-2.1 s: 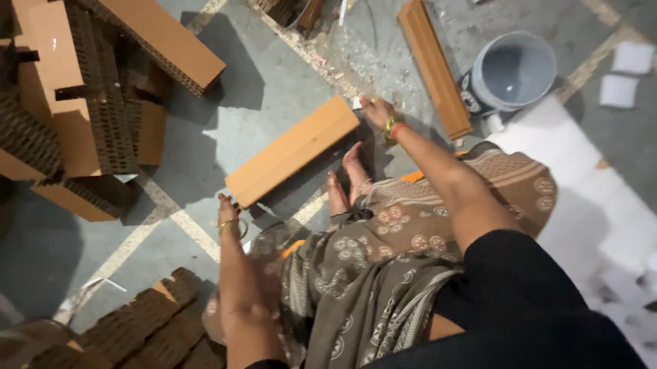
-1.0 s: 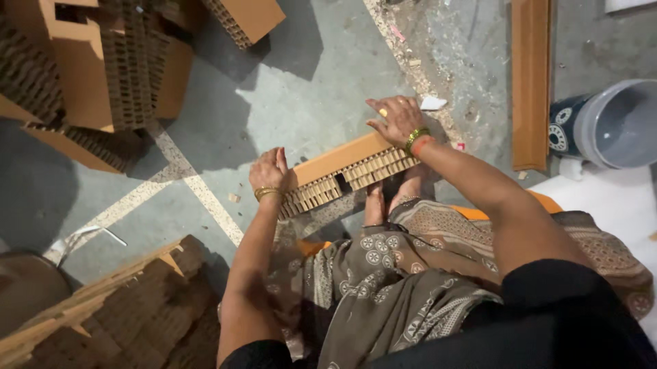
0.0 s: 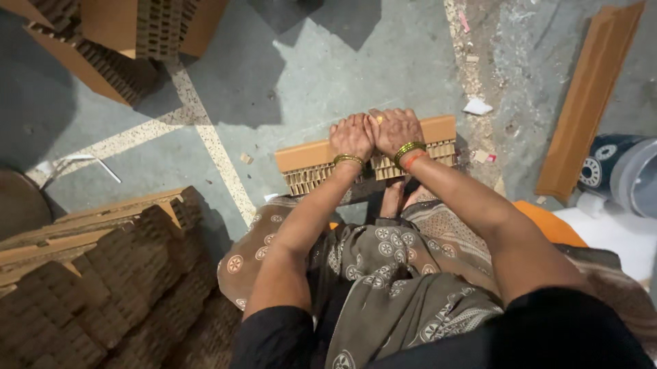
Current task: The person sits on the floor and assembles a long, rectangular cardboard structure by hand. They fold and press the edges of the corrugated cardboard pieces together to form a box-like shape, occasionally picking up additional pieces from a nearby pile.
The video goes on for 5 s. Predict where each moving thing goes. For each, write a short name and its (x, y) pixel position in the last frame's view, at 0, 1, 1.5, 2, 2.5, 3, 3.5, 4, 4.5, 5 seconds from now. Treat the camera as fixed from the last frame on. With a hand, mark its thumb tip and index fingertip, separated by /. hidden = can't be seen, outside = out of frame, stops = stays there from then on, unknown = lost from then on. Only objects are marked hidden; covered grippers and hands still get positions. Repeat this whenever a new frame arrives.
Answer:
honeycomb cardboard block: (366, 156) (364, 158) (360, 136) (360, 140) (354, 141) (359, 159) stops
brown cardboard angle strip: outside outside outside outside outside outside (363, 205) (336, 218) (299, 223) (276, 216)
left hand: (367, 118)/(364, 118) (290, 131)/(291, 135) (251, 115)/(271, 121) (252, 119)/(276, 123) (259, 119)/(268, 120) (247, 96)/(252, 86) (332, 146)/(355, 117) (324, 164)/(323, 122) (346, 187)/(331, 139) (341, 186)/(324, 146)
right hand: (370, 119)/(372, 113) (423, 101)/(429, 84) (456, 75)/(454, 98) (459, 30)/(465, 29) outside (589, 68)/(583, 67) (453, 201)/(439, 188) (471, 172)/(464, 129) (383, 197)/(378, 139) (359, 201)/(363, 157)

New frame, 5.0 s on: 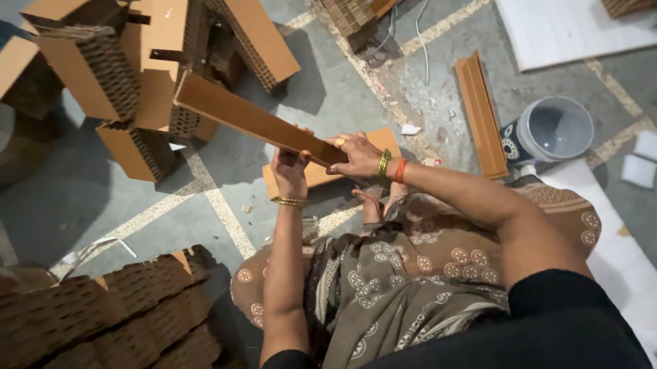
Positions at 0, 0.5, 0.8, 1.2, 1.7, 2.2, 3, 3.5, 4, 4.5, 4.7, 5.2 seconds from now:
brown cardboard angle strip: (265, 123) (255, 132) (264, 143) (285, 149) (276, 154) (272, 164) (260, 170) (247, 190) (236, 194) (239, 186) (249, 161) (230, 179)
left hand: (311, 152)/(295, 130) (303, 146)/(290, 140) (265, 146)/(243, 125) (282, 153)/(254, 125) (291, 174)/(272, 132) (293, 161)/(277, 151) (273, 187)/(245, 146) (267, 185)/(247, 167) (227, 187)/(207, 173) (289, 169)/(276, 159) (286, 161)/(274, 152) (274, 177)/(252, 145)
right hand: (330, 173)/(324, 143) (318, 166)/(323, 159) (331, 161)/(326, 138) (292, 171)/(283, 126) (291, 176)/(283, 131) (293, 170)/(293, 155) (294, 177)/(281, 148) (276, 193)/(265, 164) (292, 194)/(270, 162) (290, 168)/(287, 157) (290, 166)/(285, 151) (306, 180)/(291, 146)

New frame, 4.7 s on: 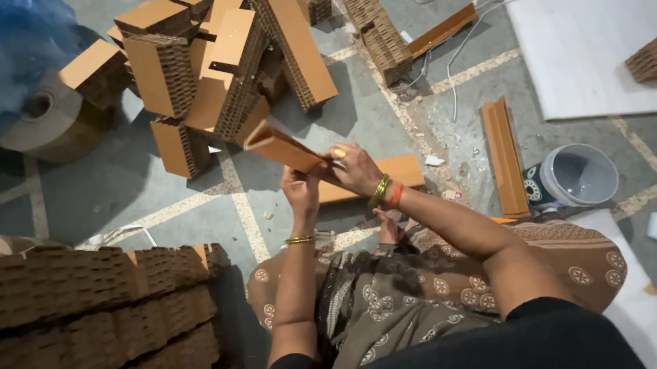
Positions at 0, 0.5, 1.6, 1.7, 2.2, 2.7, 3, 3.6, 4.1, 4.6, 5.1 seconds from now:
brown cardboard angle strip: (295, 154) (275, 169) (235, 131) (231, 133) (228, 128) (237, 104) (243, 90) (275, 95) (294, 150) (298, 146) (297, 169)
left hand: (321, 165)/(312, 155) (313, 173)/(296, 144) (344, 171)/(330, 149) (341, 170)/(329, 154) (320, 164)/(310, 154) (343, 175)/(327, 149) (338, 167)/(332, 160) (350, 183)/(334, 146) (325, 164)/(318, 155) (350, 176)/(341, 154) (304, 165)/(293, 159)
right hand: (324, 170)/(322, 156) (337, 185)/(328, 151) (345, 182)/(339, 152) (344, 179)/(341, 158) (350, 190)/(345, 161) (351, 182)/(350, 163) (347, 178)/(348, 172) (331, 152)/(329, 130) (340, 177)/(335, 169) (321, 164)/(307, 140) (324, 176)/(322, 169)

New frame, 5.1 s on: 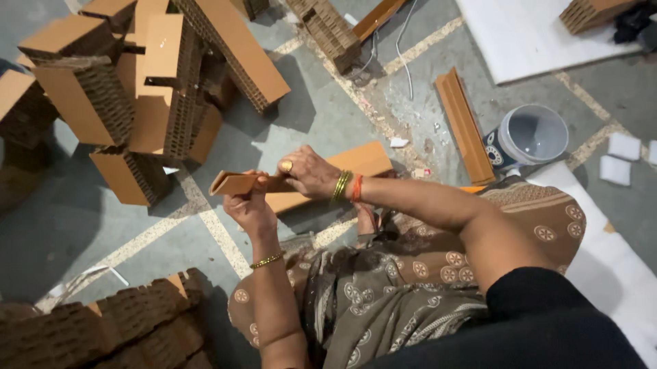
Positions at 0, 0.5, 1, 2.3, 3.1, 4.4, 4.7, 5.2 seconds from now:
brown cardboard angle strip: (257, 183) (275, 173) (290, 178) (311, 154) (314, 155) (322, 167) stops
left hand: (262, 178)/(250, 175) (270, 182)/(249, 163) (277, 191)/(260, 177) (239, 176)/(228, 153) (215, 181)/(230, 167) (261, 183)/(252, 175) (263, 186)/(258, 179) (309, 211)/(286, 172)
right hand: (286, 185)/(283, 178) (273, 189)/(256, 160) (296, 184)/(286, 174) (398, 129)/(385, 143) (394, 122)/(385, 126) (377, 145)/(373, 138) (378, 149)/(370, 141) (378, 187)/(354, 149)

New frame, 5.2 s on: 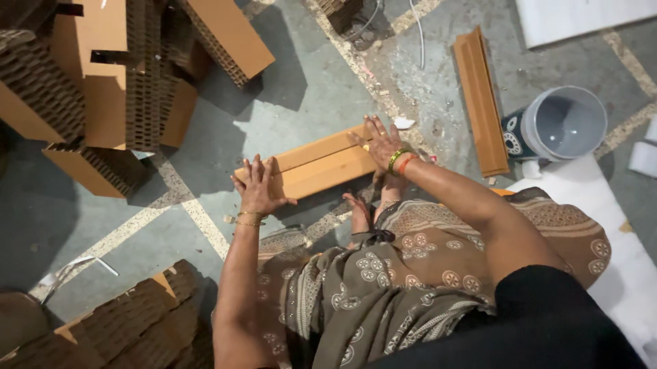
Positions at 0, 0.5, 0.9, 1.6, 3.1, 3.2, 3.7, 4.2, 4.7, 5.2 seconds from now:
honeycomb cardboard block: (312, 167) (313, 169) (314, 164) (315, 180) (310, 183) (311, 183) (316, 183) stops
brown cardboard angle strip: (308, 155) (309, 158) (311, 153) (310, 170) (304, 173) (305, 173) (310, 173) stops
left hand: (296, 202)/(269, 157) (278, 189)/(270, 157) (277, 186)/(270, 159) (291, 206)/(274, 176) (269, 211)/(254, 185) (269, 211)/(253, 184) (268, 214)/(254, 187) (318, 186)/(304, 157) (320, 188)/(306, 155) (289, 226)/(271, 186)
right hand: (374, 175)/(348, 131) (375, 169)/(351, 136) (375, 159)/(352, 126) (375, 167)/(350, 133) (378, 167)/(351, 133) (376, 165)/(350, 132) (374, 166)/(350, 133) (354, 177)/(329, 144) (353, 170)/(326, 146) (373, 154)/(353, 133)

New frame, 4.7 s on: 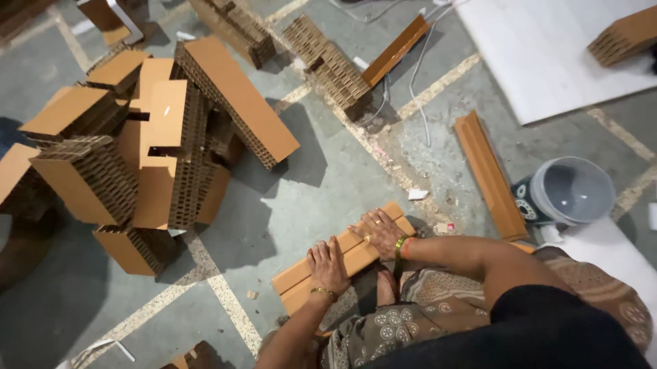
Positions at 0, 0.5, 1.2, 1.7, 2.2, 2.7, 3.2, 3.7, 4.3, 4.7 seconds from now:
honeycomb cardboard block: (343, 257) (343, 261) (344, 253) (340, 257) (341, 258) (342, 254) (335, 237) (341, 256) (342, 249) (340, 256)
brown cardboard angle strip: (338, 247) (338, 251) (339, 243) (335, 248) (336, 248) (337, 244) (333, 234) (349, 264) (348, 259) (344, 263)
left hand: (345, 267)/(331, 235) (315, 308)/(297, 267) (315, 305)/(298, 260) (321, 304)/(294, 262) (320, 302)/(296, 260) (272, 265)/(253, 265) (251, 272)/(260, 270) (270, 271)/(259, 277) (295, 261)/(291, 258) (322, 250)/(314, 237)
right hand: (375, 248)/(348, 225) (393, 231)/(373, 213) (397, 237)/(375, 208) (376, 229)/(374, 207) (375, 224)/(372, 205) (394, 191)/(399, 203) (401, 190)/(400, 195) (399, 208)/(404, 210) (372, 220)/(368, 202) (352, 236)/(347, 219)

